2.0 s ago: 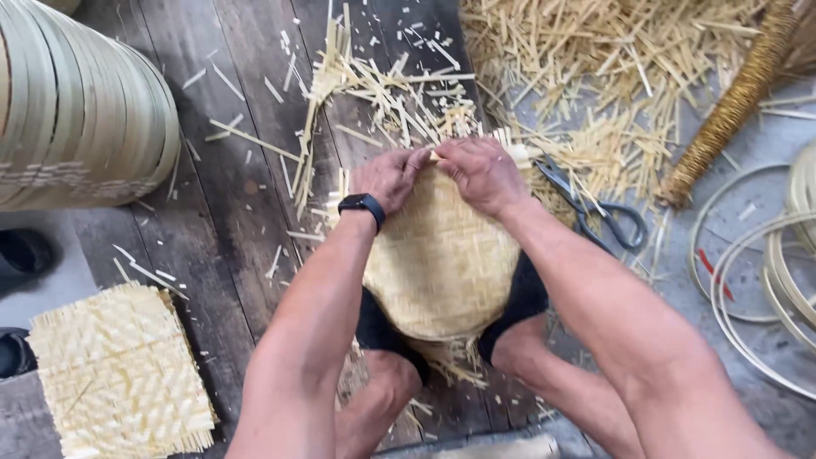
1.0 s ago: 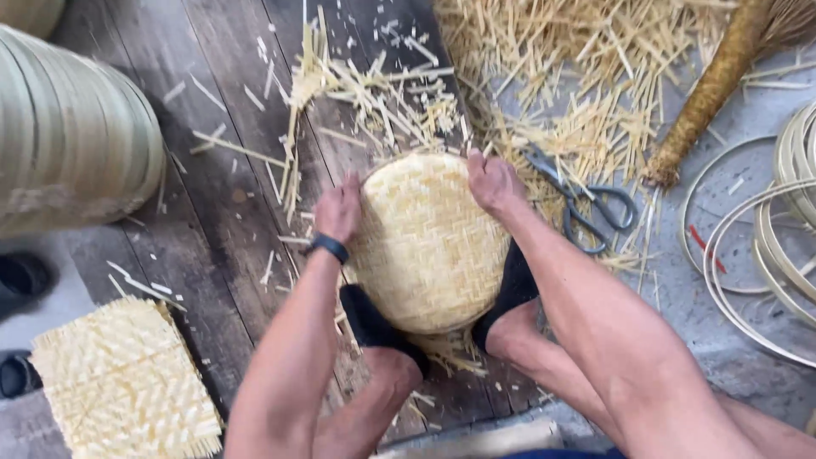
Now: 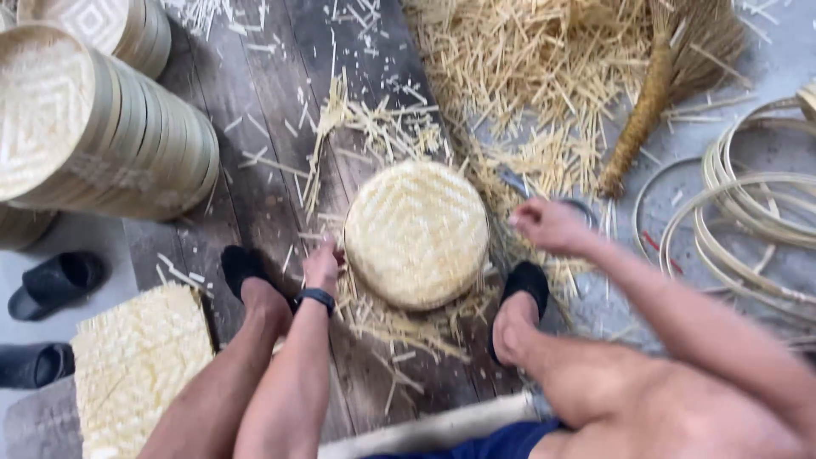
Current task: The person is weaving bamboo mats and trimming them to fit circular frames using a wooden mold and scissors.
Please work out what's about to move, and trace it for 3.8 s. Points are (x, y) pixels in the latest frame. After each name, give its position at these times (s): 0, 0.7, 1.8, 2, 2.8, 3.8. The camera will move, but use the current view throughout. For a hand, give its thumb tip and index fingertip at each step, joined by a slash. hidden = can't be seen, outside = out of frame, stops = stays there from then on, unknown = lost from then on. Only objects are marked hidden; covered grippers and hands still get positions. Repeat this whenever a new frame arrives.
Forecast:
round woven bamboo tray: (416, 235) (449, 214) (434, 226) (435, 229) (437, 227) (440, 240)
round wooden mold: hidden (447, 217) (432, 229) (433, 232) (435, 230) (437, 244)
metal scissors: (542, 198) (542, 198) (529, 226) (511, 217) (505, 197) (493, 198)
left hand: (328, 237)/(341, 247) (318, 219)/(364, 217) (478, 243)/(440, 192) (478, 247)/(442, 194) (468, 269)/(462, 206) (489, 255)/(443, 221)
right hand: (517, 219)/(519, 217) (542, 181)/(511, 190) (524, 243)/(549, 228) (519, 233)/(538, 222) (514, 210)/(535, 191) (509, 207)/(530, 196)

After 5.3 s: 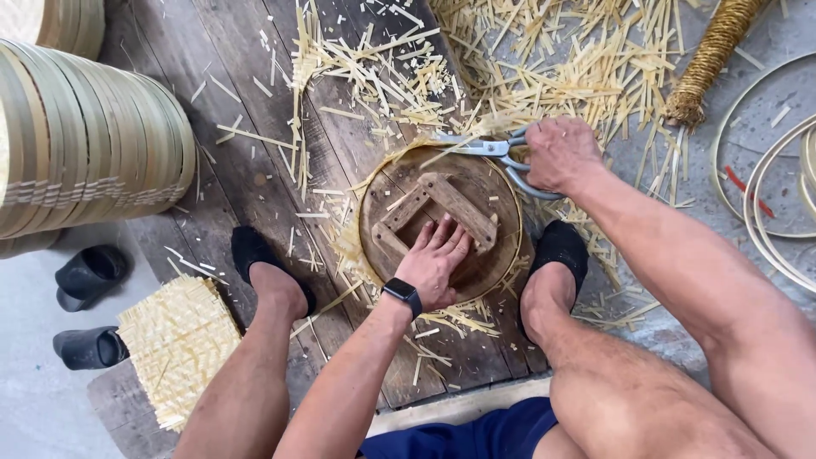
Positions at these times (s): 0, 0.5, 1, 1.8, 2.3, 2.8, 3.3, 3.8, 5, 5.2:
round woven bamboo tray: (440, 226) (437, 227) (437, 229) (434, 230) (438, 230) (445, 235) (445, 236) (407, 271) (429, 269) (431, 268)
round wooden mold: (439, 227) (436, 230) (436, 230) (431, 231) (436, 231) (443, 235) (442, 236) (408, 273) (427, 268) (430, 266)
metal scissors: (500, 150) (502, 157) (505, 161) (519, 161) (527, 162) (516, 159) (529, 156) (564, 139) (592, 165) (592, 165)
left hand: (450, 297)/(464, 235) (483, 237)/(436, 183) (472, 269)/(461, 200) (486, 231)/(425, 209) (480, 266)/(448, 210) (462, 288)/(462, 226) (444, 292)/(469, 235) (426, 236)/(425, 223) (374, 219)/(367, 217) (368, 229)/(362, 229)
right hand: (537, 162)/(546, 145) (520, 175)/(547, 143) (535, 167)/(549, 149) (537, 169)/(562, 151) (550, 166)/(567, 158) (530, 177)/(564, 156) (543, 172)/(574, 148) (558, 181)/(594, 146) (501, 254)/(514, 250) (508, 256)/(522, 248)

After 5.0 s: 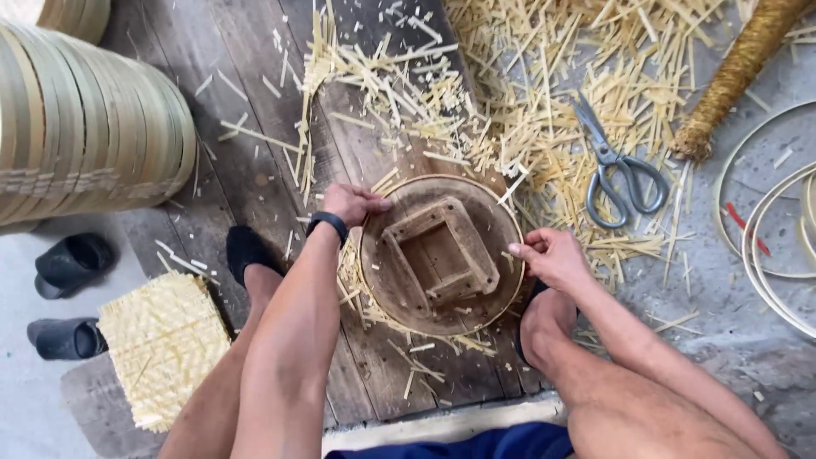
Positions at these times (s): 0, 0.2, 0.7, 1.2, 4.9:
round woven bamboo tray: (441, 256) (444, 255) (448, 222) (433, 212) hidden
round wooden mold: (440, 255) (443, 254) (450, 218) (435, 207) hidden
straw hand broom: (742, 64) (742, 64) (742, 64) (742, 64) (583, 255)
left hand: (387, 204)/(379, 203) (380, 214)/(372, 215) (390, 267)/(390, 275) (417, 284)/(403, 287) unknown
right hand: (512, 248)/(523, 247) (518, 251)/(531, 246) (531, 238)/(536, 227) (514, 243)/(523, 239) (584, 290)/(587, 231)

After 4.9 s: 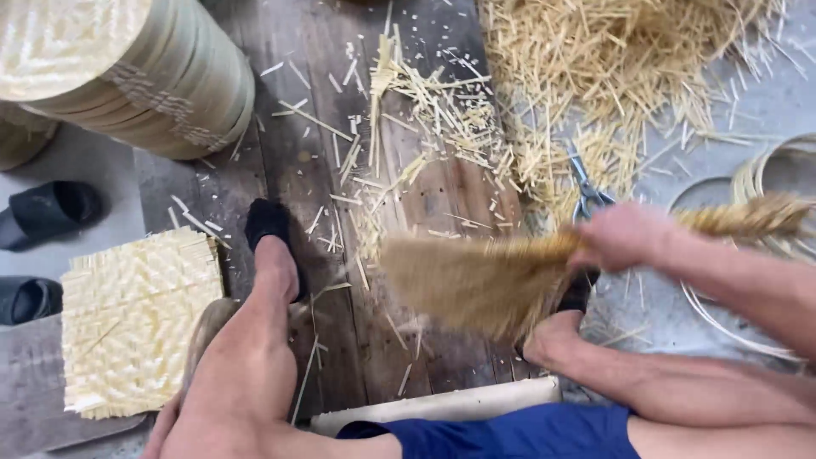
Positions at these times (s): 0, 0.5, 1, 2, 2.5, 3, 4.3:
round wooden mold: hidden hidden (181, 378) (370, 152) (405, 164) (429, 207) (429, 207)
straw hand broom: (561, 255) (478, 314) (502, 110) (640, 140) hidden hidden (689, 136)
square woven bamboo mat: (140, 319) (140, 319) (140, 319) (140, 319) (140, 319) (140, 319) (443, 211)
right hand: (571, 269)/(570, 229) (476, 316)/(489, 285) (522, 114)/(564, 109) (653, 138)/(659, 106) unknown

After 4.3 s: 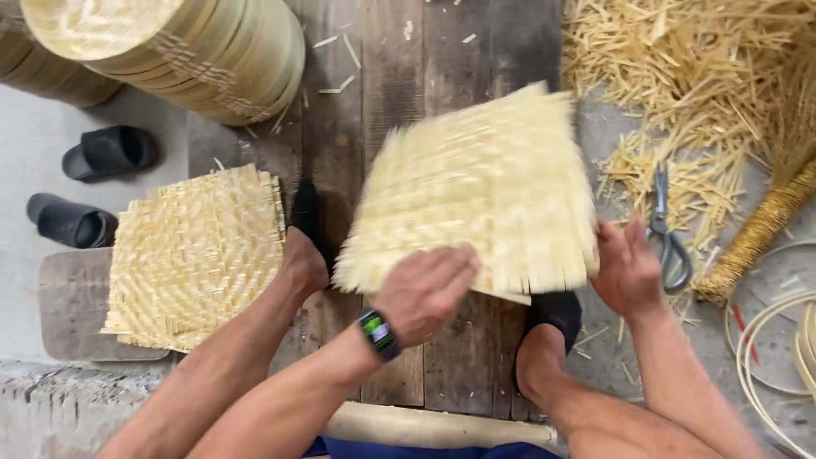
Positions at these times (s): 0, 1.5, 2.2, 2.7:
square woven bamboo mat: (472, 198) (501, 204) (460, 198) (456, 202)
left hand: (454, 274)/(466, 255) (492, 271)/(491, 265) (404, 219)/(386, 226) (452, 264)/(459, 206)
right hand: (630, 222)/(572, 216) (472, 250)/(468, 206) (472, 256)/(468, 212) (484, 222)/(484, 201)

